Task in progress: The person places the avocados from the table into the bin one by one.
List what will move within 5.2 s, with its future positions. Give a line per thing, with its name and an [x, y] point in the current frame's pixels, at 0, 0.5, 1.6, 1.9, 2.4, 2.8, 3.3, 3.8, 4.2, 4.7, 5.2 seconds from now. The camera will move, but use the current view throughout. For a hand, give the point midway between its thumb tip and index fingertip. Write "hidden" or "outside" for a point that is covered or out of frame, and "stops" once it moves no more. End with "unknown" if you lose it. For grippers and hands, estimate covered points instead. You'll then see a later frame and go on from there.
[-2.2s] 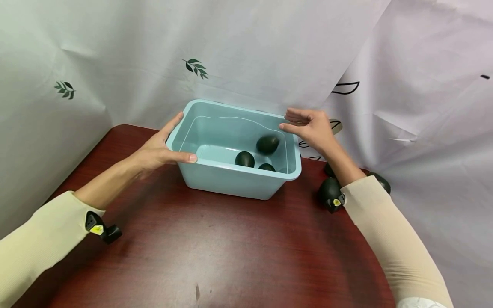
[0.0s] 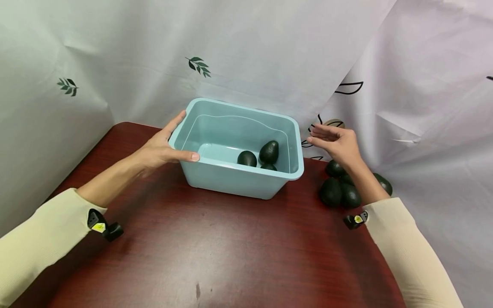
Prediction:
dark green avocado: [330, 192] [330, 192] [330, 192] [330, 192] [330, 192] [330, 191] [321, 185] [319, 181] [323, 171] [324, 157] [317, 146]
right hand: [310, 132] [314, 142] [326, 168] [330, 175] [335, 187] [333, 198] [322, 192] [322, 181] [325, 173] [325, 159] [318, 148]

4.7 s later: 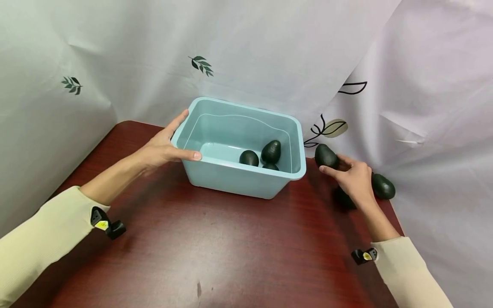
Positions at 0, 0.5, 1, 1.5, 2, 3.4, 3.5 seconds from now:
dark green avocado: [327, 157] [320, 146] [313, 136] [317, 128] [317, 121] [291, 110] [288, 110]
right hand: [327, 160] [320, 148] [314, 139] [318, 131] [317, 123] [290, 112] [288, 112]

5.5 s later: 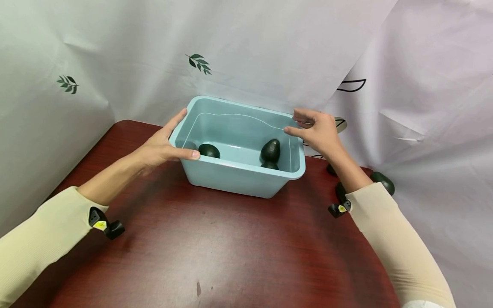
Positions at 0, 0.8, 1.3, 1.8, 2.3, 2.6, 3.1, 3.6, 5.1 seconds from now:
right hand: [287, 119] [302, 126] [309, 133] [318, 141] [324, 150] [328, 154] [334, 160] [342, 171] [348, 192]

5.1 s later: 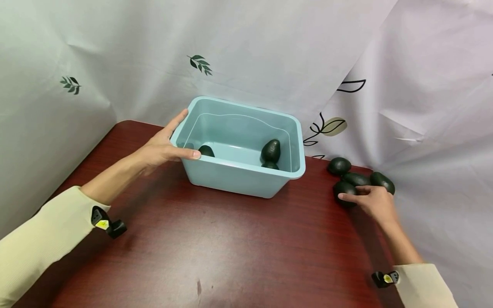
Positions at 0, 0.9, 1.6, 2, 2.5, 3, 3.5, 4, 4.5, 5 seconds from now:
dark green avocado: [345, 193] [324, 180] [321, 178] [327, 172] [334, 162] [340, 152] [337, 144] [332, 138] [324, 130] [318, 126]
right hand: [348, 192] [326, 181] [324, 179] [331, 173] [338, 164] [345, 153] [343, 145] [337, 139] [329, 132] [322, 127]

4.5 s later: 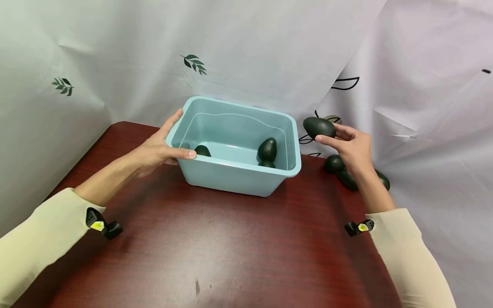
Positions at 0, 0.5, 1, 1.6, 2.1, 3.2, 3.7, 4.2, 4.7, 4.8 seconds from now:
dark green avocado: [319, 128] [313, 125] [303, 120] [290, 116] [285, 114] [208, 142] stops
right hand: [324, 129] [317, 125] [305, 121] [291, 116] [286, 114] [292, 117] [298, 120] [303, 125] [311, 132] [312, 133]

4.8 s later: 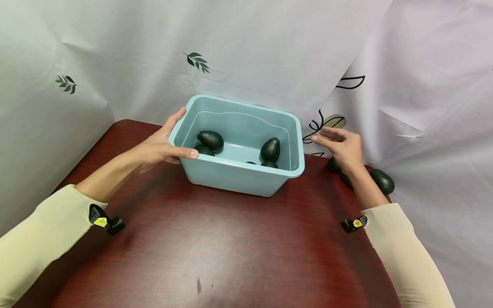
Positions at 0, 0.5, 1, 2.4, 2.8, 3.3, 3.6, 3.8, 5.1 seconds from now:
right hand: [316, 133] [325, 139] [334, 146] [345, 154] [349, 156] [355, 162] [358, 165] [359, 167] [355, 181]

